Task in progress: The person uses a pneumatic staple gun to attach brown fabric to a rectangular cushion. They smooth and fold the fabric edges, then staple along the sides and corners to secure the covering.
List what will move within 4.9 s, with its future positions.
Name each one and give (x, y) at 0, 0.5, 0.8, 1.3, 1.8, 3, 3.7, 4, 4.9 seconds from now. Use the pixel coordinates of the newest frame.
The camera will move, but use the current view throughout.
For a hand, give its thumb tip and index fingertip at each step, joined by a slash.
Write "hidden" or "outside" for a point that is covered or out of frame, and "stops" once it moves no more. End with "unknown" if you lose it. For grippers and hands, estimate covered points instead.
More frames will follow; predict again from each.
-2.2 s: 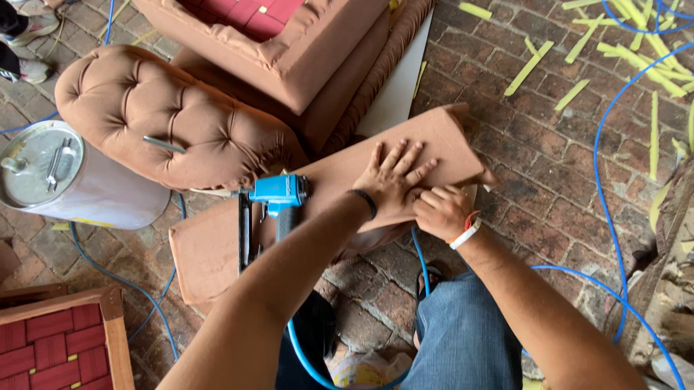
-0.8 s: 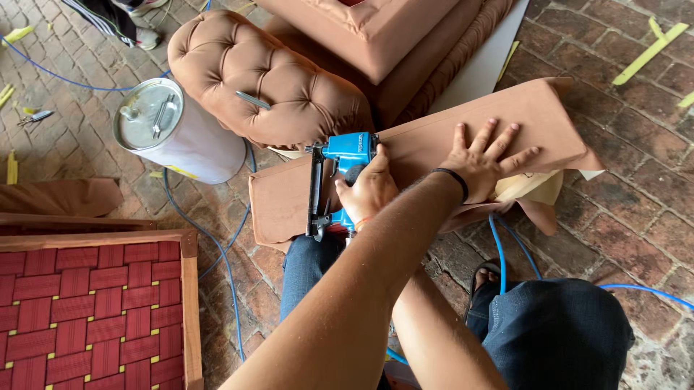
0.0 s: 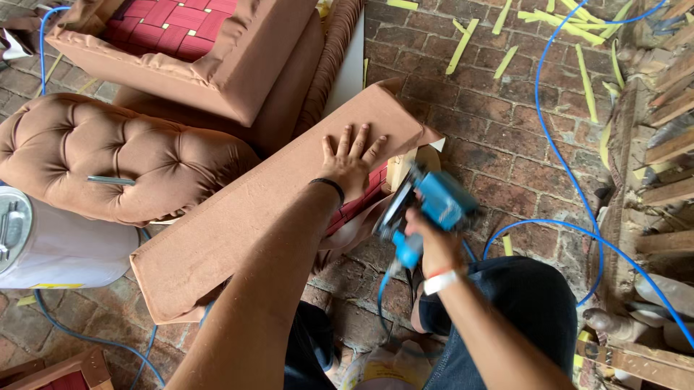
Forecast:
blue pneumatic staple gun: (427, 206) (425, 190) (425, 186) (411, 196) (376, 211) (402, 192) (369, 223) (362, 225) (426, 185)
rectangular cushion with brown fabric cover: (291, 211) (293, 207) (294, 208) (293, 207) (299, 197) (301, 199) (302, 194) (301, 193) (290, 205)
left hand: (362, 178)/(385, 136) (358, 179)/(379, 139) (354, 182)/(377, 139) (352, 183)/(377, 140) (300, 218)/(310, 167) (351, 167)/(371, 131) (316, 187)/(334, 156) (314, 188)/(335, 157) (324, 186)/(337, 152)
right hand: (410, 215)/(414, 205) (409, 188)/(417, 184) (409, 184)/(416, 179) (394, 198)/(419, 184) (362, 218)/(375, 217) (420, 167)/(399, 175) (383, 194)/(376, 221) (374, 197)/(353, 210) (436, 177)/(414, 164)

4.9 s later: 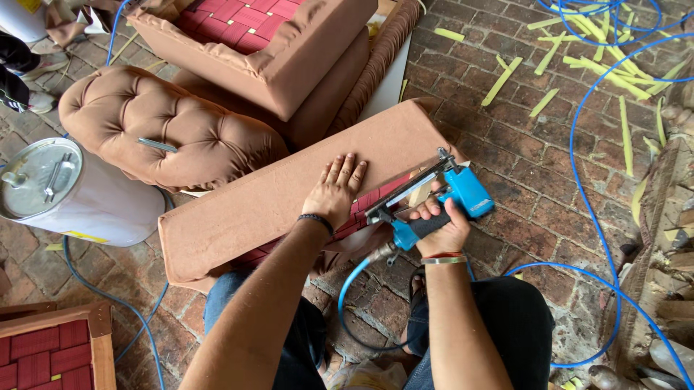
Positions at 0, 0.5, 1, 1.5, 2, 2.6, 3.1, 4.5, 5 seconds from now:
blue pneumatic staple gun: (442, 203) (408, 144) (295, 81) (250, 56) (259, 50) stops
rectangular cushion with brown fabric cover: (309, 200) (297, 201) (298, 194) (284, 185) (316, 185) (317, 189) stops
left hand: (344, 189)/(362, 159) (361, 197)/(360, 163) (269, 189)/(242, 167) (264, 184)/(236, 164) (262, 188)/(237, 169) (272, 200)/(241, 178) (272, 199)/(241, 178) stops
right hand: (454, 196)/(435, 182) (423, 162)/(407, 125) (298, 84)/(278, 69) (249, 69)/(233, 42) (286, 184)/(286, 155) (292, 175)/(292, 159) (300, 171)/(298, 166) (308, 171)/(304, 168) (309, 172)/(305, 169)

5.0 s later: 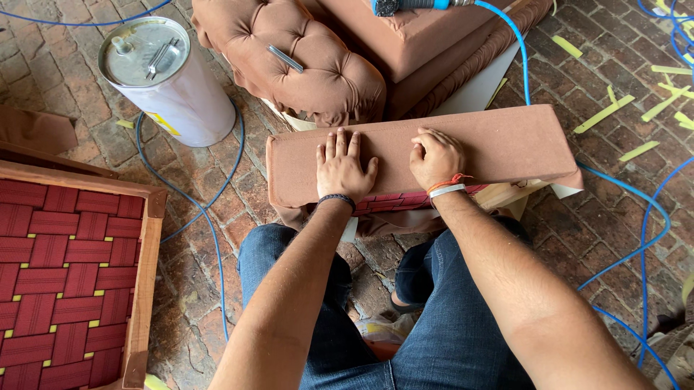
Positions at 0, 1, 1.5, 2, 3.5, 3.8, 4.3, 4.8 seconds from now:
rectangular cushion with brown fabric cover: (421, 165) (425, 164) (426, 165) (425, 165) (418, 166) (420, 158) (374, 146) (336, 147)
left hand: (374, 159)/(352, 130) (378, 170)/(358, 136) (363, 220)/(360, 178) (361, 219)/(361, 180) (357, 215)/(352, 179) (352, 212)/(345, 176) (333, 197)/(318, 134) (230, 202)/(192, 155)
right hand: (417, 143)/(415, 138) (397, 146)/(412, 115) (397, 144)/(409, 116) (419, 142)/(415, 137) (545, 159)/(528, 163) (517, 148)/(501, 142) (369, 197)/(348, 185) (371, 225)/(374, 221)

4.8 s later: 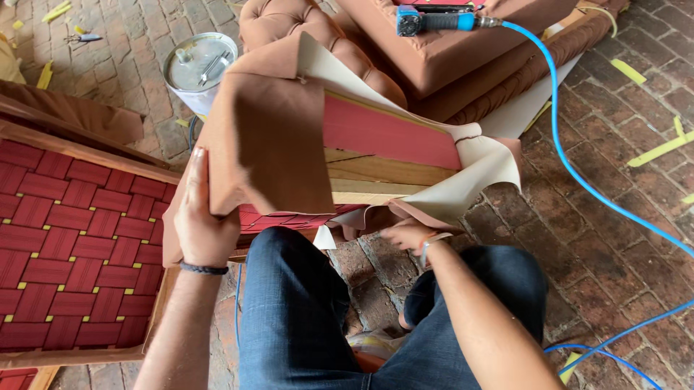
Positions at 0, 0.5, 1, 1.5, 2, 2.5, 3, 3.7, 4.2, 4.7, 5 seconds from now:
blue pneumatic staple gun: (432, 21) (432, 21) (432, 21) (432, 21) (432, 21) (429, 20) (405, 5) (382, 165) (378, 162) (287, 187) (310, 180)
rectangular cushion with brown fabric cover: (342, 157) (291, 155) (312, 123) (389, 138) (384, 145) (370, 120) (385, 118) (386, 128) (384, 140) (368, 140) (363, 142)
left hand: (229, 197)/(197, 151) (133, 216)/(130, 206) (171, 199)/(164, 179) (276, 202)/(246, 168) (282, 206)/(261, 151) (277, 197)/(264, 136) (277, 198)/(262, 147) (295, 214)/(272, 173) (308, 209)/(309, 202) (309, 222)/(317, 213) (308, 224)/(315, 212)
right hand: (375, 237)/(381, 234) (426, 147)/(408, 142) (491, 78)/(457, 69) (557, 77)/(538, 74) (432, 106)/(438, 94) (418, 45)/(430, 10) (410, 33)/outside (370, 178)/(385, 182) (371, 173)/(372, 171) (287, 200)/(296, 202) (307, 195)/(321, 199)

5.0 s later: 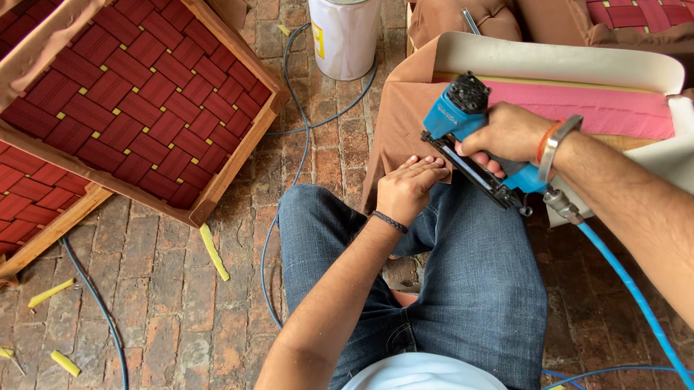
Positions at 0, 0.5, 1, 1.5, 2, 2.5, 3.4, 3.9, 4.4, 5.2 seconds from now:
blue pneumatic staple gun: (473, 135) (479, 150) (435, 186) (478, 163) (483, 121) (493, 124) (493, 124) (487, 102) (409, 165) (450, 172)
rectangular cushion with brown fabric cover: (537, 121) (538, 123) (529, 128) (517, 126) (514, 117) (510, 116) (524, 121) (530, 105) stops
left hand: (428, 177)/(444, 169) (392, 165)/(386, 168) (387, 166)/(389, 167) (379, 169)/(378, 159) (393, 168)/(384, 158) (391, 163)/(390, 158) (395, 156)/(390, 121) (397, 143)/(401, 112) (386, 134)/(397, 104) (390, 138)/(396, 101)
right hand: (458, 149)/(472, 158) (463, 163)/(466, 165) (440, 217)/(434, 169) (480, 192)/(482, 139) (467, 154)/(484, 107) (407, 154)/(396, 146) (409, 160)/(409, 166) (473, 141)/(493, 84) (421, 190)/(412, 147) (455, 198)/(460, 161)

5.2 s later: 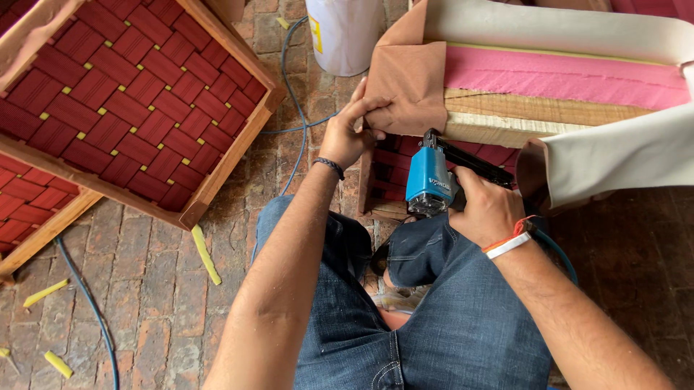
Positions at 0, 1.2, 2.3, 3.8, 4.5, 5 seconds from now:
blue pneumatic staple gun: (445, 179) (475, 132) (674, 214) outside (626, 11) (629, 17)
rectangular cushion with brown fabric cover: (531, 100) (541, 119) (536, 132) (527, 130) (544, 126) (509, 165)
left hand: (380, 140)/(386, 100) (378, 156)/(385, 123) (372, 167)/(374, 135) (503, 154)/(502, 109) (561, 125)/(536, 81) (513, 159)/(489, 131)
right hand: (451, 206)/(456, 166) (464, 159)/(475, 163) (640, 225)/(644, 220) (670, 210)/(685, 206) (624, 28)/outside (650, 179)/(660, 161)

